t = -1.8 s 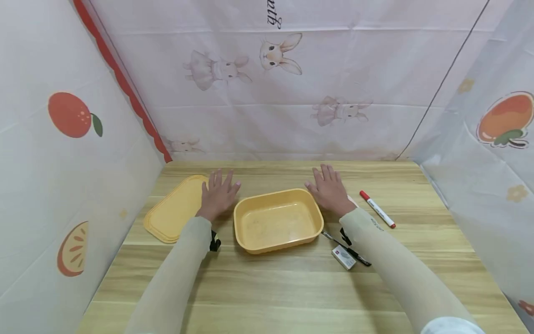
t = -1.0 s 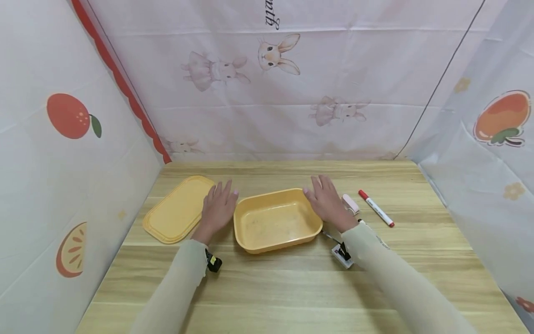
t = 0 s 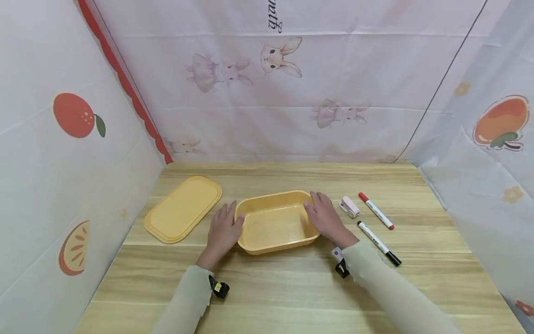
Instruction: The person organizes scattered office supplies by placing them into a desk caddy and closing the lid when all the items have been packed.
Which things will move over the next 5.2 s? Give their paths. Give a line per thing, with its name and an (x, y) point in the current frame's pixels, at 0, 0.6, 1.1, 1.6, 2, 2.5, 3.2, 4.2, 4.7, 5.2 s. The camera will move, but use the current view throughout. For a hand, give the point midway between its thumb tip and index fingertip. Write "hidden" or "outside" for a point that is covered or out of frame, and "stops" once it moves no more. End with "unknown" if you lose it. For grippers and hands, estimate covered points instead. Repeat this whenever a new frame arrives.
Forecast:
yellow plastic caddy: (278, 223) (278, 226) (279, 235) (280, 242) (281, 245) stops
left hand: (236, 207) (237, 208) (238, 214) (239, 219) (239, 220) (240, 224) unknown
right hand: (305, 196) (310, 204) (311, 212) (313, 221) (314, 224) (314, 224) (334, 221) (379, 233) (378, 238) (377, 239)

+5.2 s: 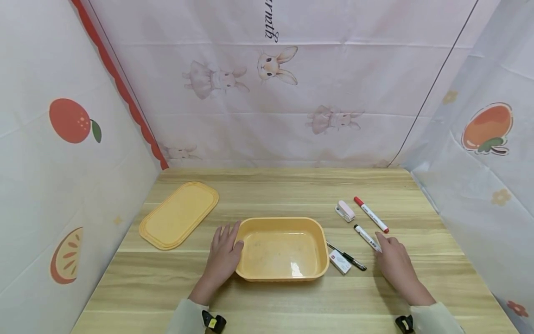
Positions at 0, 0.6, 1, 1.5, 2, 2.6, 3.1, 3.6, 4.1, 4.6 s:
black-capped white marker: (374, 245) (376, 245) (376, 240) (369, 230) (347, 219) (307, 224) (289, 237) (281, 240) stops
right hand: (372, 242) (373, 244) (371, 241) (364, 230) (343, 221) (305, 226) (288, 238) (278, 240) stops

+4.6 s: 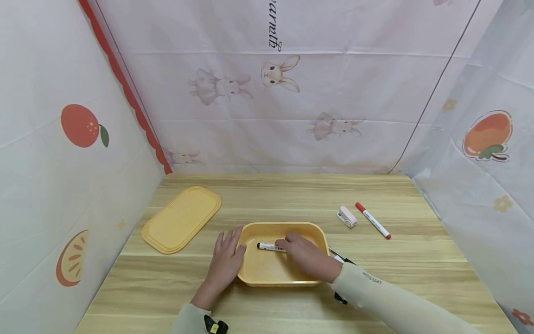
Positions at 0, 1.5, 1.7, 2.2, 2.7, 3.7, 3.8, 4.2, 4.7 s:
right hand: (276, 247) (285, 234) (294, 226) (319, 210) (348, 202) (369, 213) stops

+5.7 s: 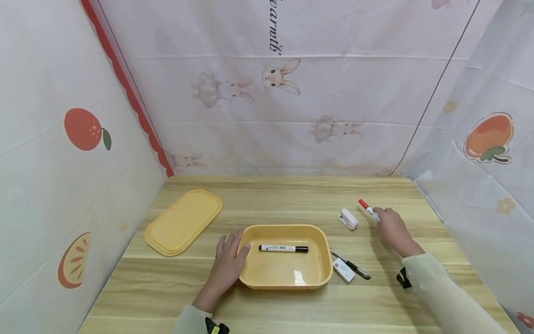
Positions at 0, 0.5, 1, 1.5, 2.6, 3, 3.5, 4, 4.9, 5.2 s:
red-capped white marker: (375, 216) (367, 209) (355, 206) (340, 206) (302, 228) (292, 240) (287, 248) (285, 256) stops
right hand: (372, 215) (363, 209) (351, 207) (336, 208) (299, 229) (290, 240) (284, 248) (279, 255) stops

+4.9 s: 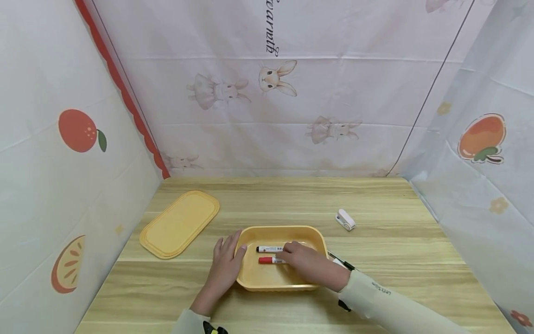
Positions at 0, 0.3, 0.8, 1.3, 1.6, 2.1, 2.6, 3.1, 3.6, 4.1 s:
right hand: (276, 260) (276, 257) (283, 245) (301, 226) (312, 222) (331, 225) (345, 238) (346, 253) (344, 258) (343, 261)

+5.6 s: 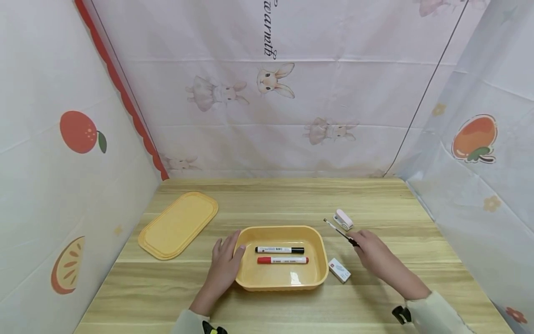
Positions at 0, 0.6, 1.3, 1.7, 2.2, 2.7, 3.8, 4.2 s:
thin black gel pen: (345, 236) (324, 226) (298, 231) (289, 240) (280, 252) (279, 263) stops
right hand: (346, 240) (326, 230) (301, 234) (291, 241) (280, 253) (278, 264) (279, 263) (292, 244)

